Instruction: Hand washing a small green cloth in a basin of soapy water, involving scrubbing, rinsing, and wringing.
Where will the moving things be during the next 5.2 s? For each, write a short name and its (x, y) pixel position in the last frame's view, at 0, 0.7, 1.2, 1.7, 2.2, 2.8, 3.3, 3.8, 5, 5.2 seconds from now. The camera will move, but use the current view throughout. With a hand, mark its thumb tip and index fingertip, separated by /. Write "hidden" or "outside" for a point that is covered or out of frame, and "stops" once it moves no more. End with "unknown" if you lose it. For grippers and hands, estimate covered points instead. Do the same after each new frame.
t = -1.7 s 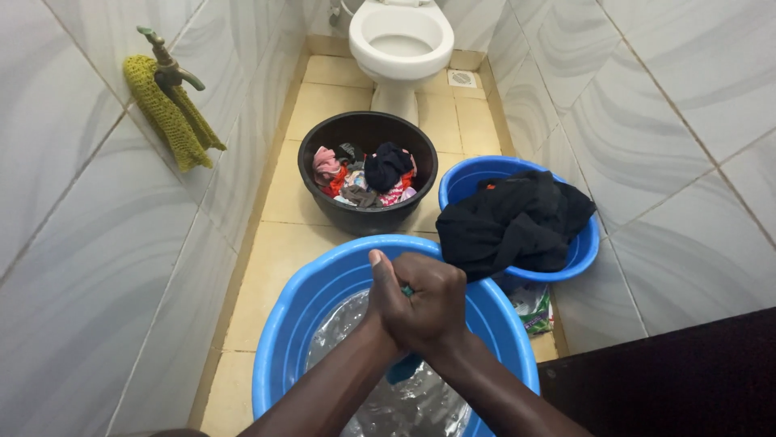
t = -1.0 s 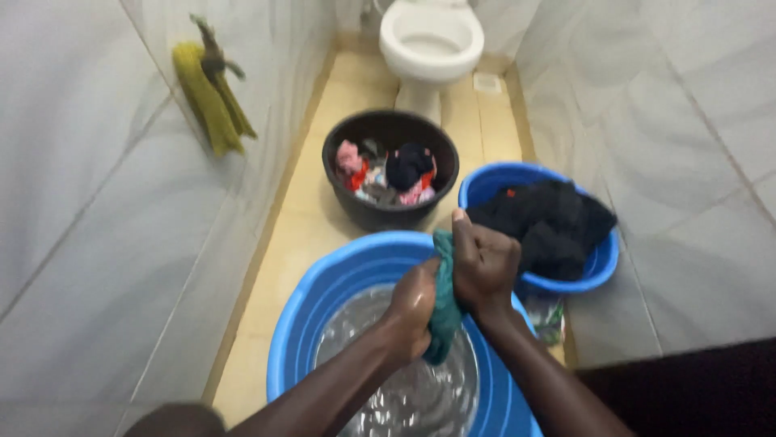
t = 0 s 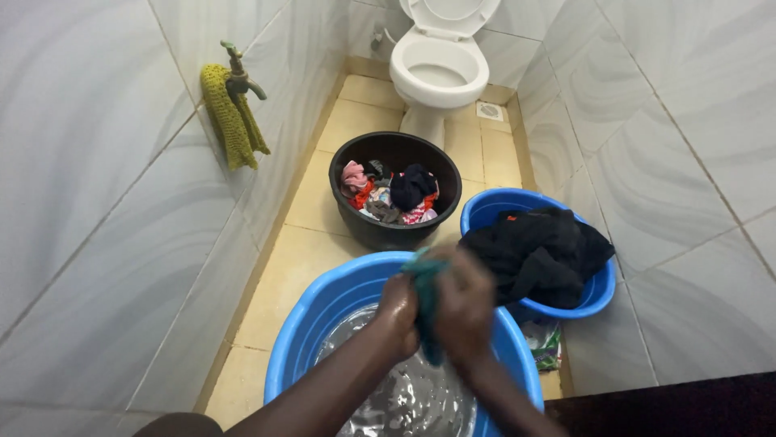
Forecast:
small green cloth: (426, 301) (444, 343) (452, 309) (466, 293) (467, 286) (476, 278) (465, 301) (445, 306) (426, 359) (476, 313)
left hand: (438, 260)/(438, 266) (436, 301)/(447, 304) (420, 263)/(439, 269) (417, 238)/(424, 246) (425, 215)/(423, 225) (412, 221)/(416, 221) (426, 234)/(424, 242) (423, 259)/(419, 269) (455, 302)/(462, 315) (487, 330)/(475, 325)
right hand: (437, 280)/(425, 263) (446, 265)/(453, 298) (474, 289)/(477, 271) (506, 261)/(507, 253) (512, 257)/(519, 250) (519, 264)/(526, 261) (490, 272)/(495, 270) (464, 275)/(466, 272) (445, 332)/(429, 325) (481, 279)/(474, 263)

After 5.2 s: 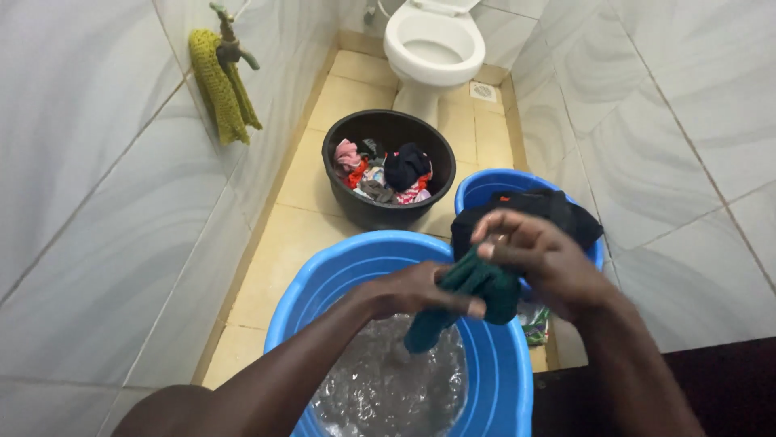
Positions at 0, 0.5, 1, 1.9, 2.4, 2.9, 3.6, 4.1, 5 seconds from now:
small green cloth: (470, 289) (449, 266) (460, 241) (464, 267) (449, 253) (468, 283) (458, 266) (470, 271) (451, 265)
left hand: (481, 305)/(469, 301) (450, 268)/(445, 265) (484, 220)/(461, 235) (486, 292)/(471, 296) (473, 285)/(467, 282) (492, 311)/(486, 313) (451, 237)/(449, 239) (459, 229)/(462, 234) (428, 200)/(439, 207)
right hand: (477, 256)/(470, 240) (461, 281)/(459, 252) (451, 240)/(458, 237) (453, 238)/(448, 228) (441, 229)/(438, 215) (464, 255)/(467, 245) (456, 262)/(456, 235) (476, 239)/(471, 240) (483, 252)/(477, 228)

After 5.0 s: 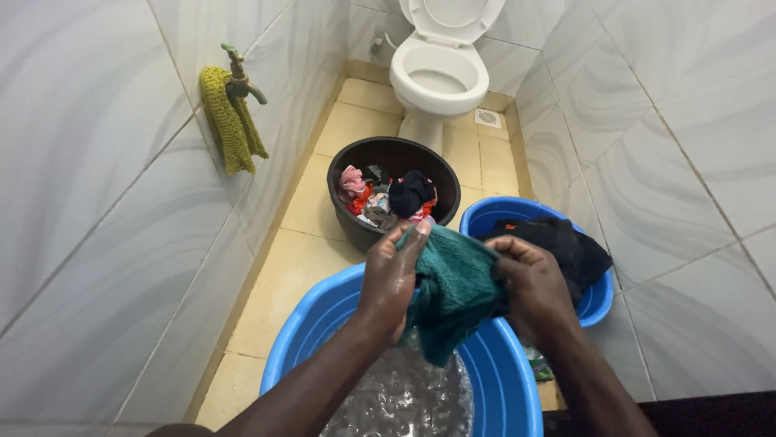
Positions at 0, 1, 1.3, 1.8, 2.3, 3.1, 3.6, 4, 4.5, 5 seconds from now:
small green cloth: (452, 289) (437, 315) (437, 300) (446, 292) (470, 298) (436, 304) (469, 308) (484, 315) (485, 287) (434, 361)
left hand: (429, 225)/(440, 231) (443, 253)/(453, 269) (431, 258)/(433, 240) (437, 242)/(448, 263) (413, 275)/(434, 293) (433, 290)/(425, 291) (440, 259)/(444, 278) (467, 319)/(473, 315) (457, 247)/(468, 265) (441, 286)/(449, 291)
right hand: (485, 277)/(479, 252) (444, 245)/(465, 274) (476, 303)/(480, 295) (462, 253)/(451, 260) (410, 282)/(418, 296) (432, 311)/(440, 287) (484, 286)/(497, 275) (516, 278)/(499, 242) (515, 258)/(511, 245) (435, 248)/(447, 291)

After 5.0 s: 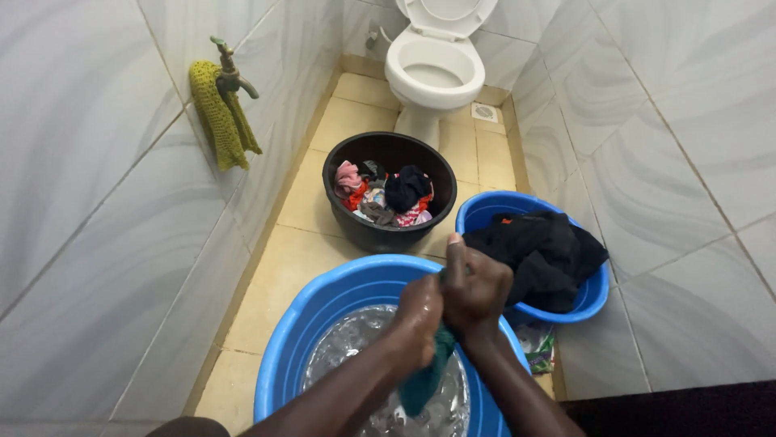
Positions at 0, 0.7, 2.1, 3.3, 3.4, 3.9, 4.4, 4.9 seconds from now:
small green cloth: (434, 358) (456, 320) (435, 333) (429, 360) (411, 340) (440, 314) (470, 281) (418, 337)
left hand: (441, 282)/(449, 287) (473, 267)/(474, 276) (443, 256)/(447, 269) (434, 276)/(441, 281) (434, 277)/(439, 282) (449, 258)/(442, 286) (433, 281)/(438, 268) (438, 282)/(445, 275)
right hand: (435, 245)/(447, 288) (476, 263)/(478, 291) (427, 283)/(461, 303) (433, 262)/(441, 297) (410, 294)/(414, 309) (437, 310)/(455, 319) (521, 264)/(534, 250) (400, 287)/(417, 307)

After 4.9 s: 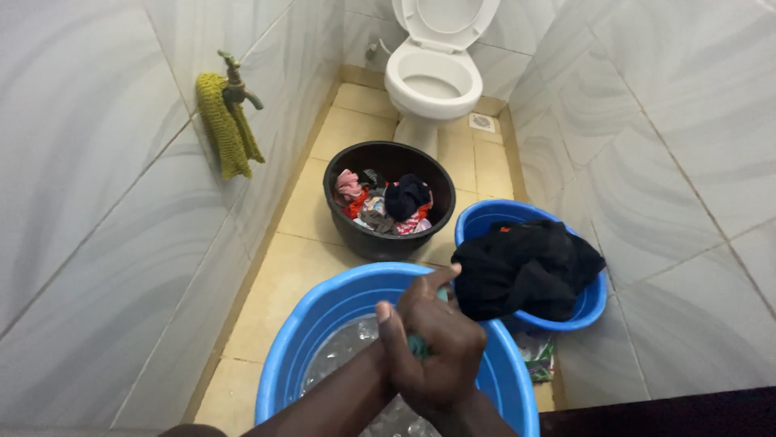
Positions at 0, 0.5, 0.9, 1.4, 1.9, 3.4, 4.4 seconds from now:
small green cloth: (420, 344) (442, 334) (442, 308) (468, 290) (431, 377) (434, 357) (469, 318)
left hand: (439, 289)/(445, 283) (449, 279)/(458, 285) (434, 280)/(429, 272) (454, 257)/(457, 254) (431, 296)/(441, 306) (451, 279)/(445, 293) (475, 302)/(451, 336)
right hand: (402, 293)/(418, 313) (453, 250)/(457, 271) (462, 308)/(472, 303) (500, 267)/(496, 248) (438, 256)/(435, 285) (434, 268)/(453, 309) (501, 242)/(498, 281)

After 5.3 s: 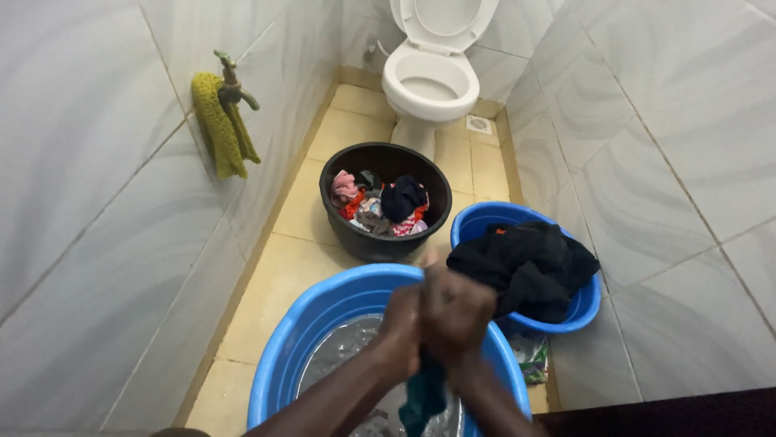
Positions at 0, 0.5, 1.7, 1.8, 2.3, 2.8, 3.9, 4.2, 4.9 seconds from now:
small green cloth: (426, 386) (424, 323) (455, 323) (425, 362) (430, 341) (459, 295) (459, 299) (423, 303) (433, 301)
left hand: (427, 294)/(425, 303) (428, 254)/(412, 288) (408, 285)/(413, 311) (417, 297)/(428, 311) (439, 264)/(454, 278) (428, 239)/(433, 265) (441, 284)/(443, 292) (436, 292)/(442, 278) (397, 256)/(405, 254)
right hand: (429, 261)/(437, 307) (418, 316)/(461, 331) (442, 262)/(450, 305) (437, 260)/(441, 298) (441, 241)/(470, 284) (487, 243)/(488, 270) (476, 260)/(486, 282) (405, 341)/(423, 347) (511, 235)/(481, 261)

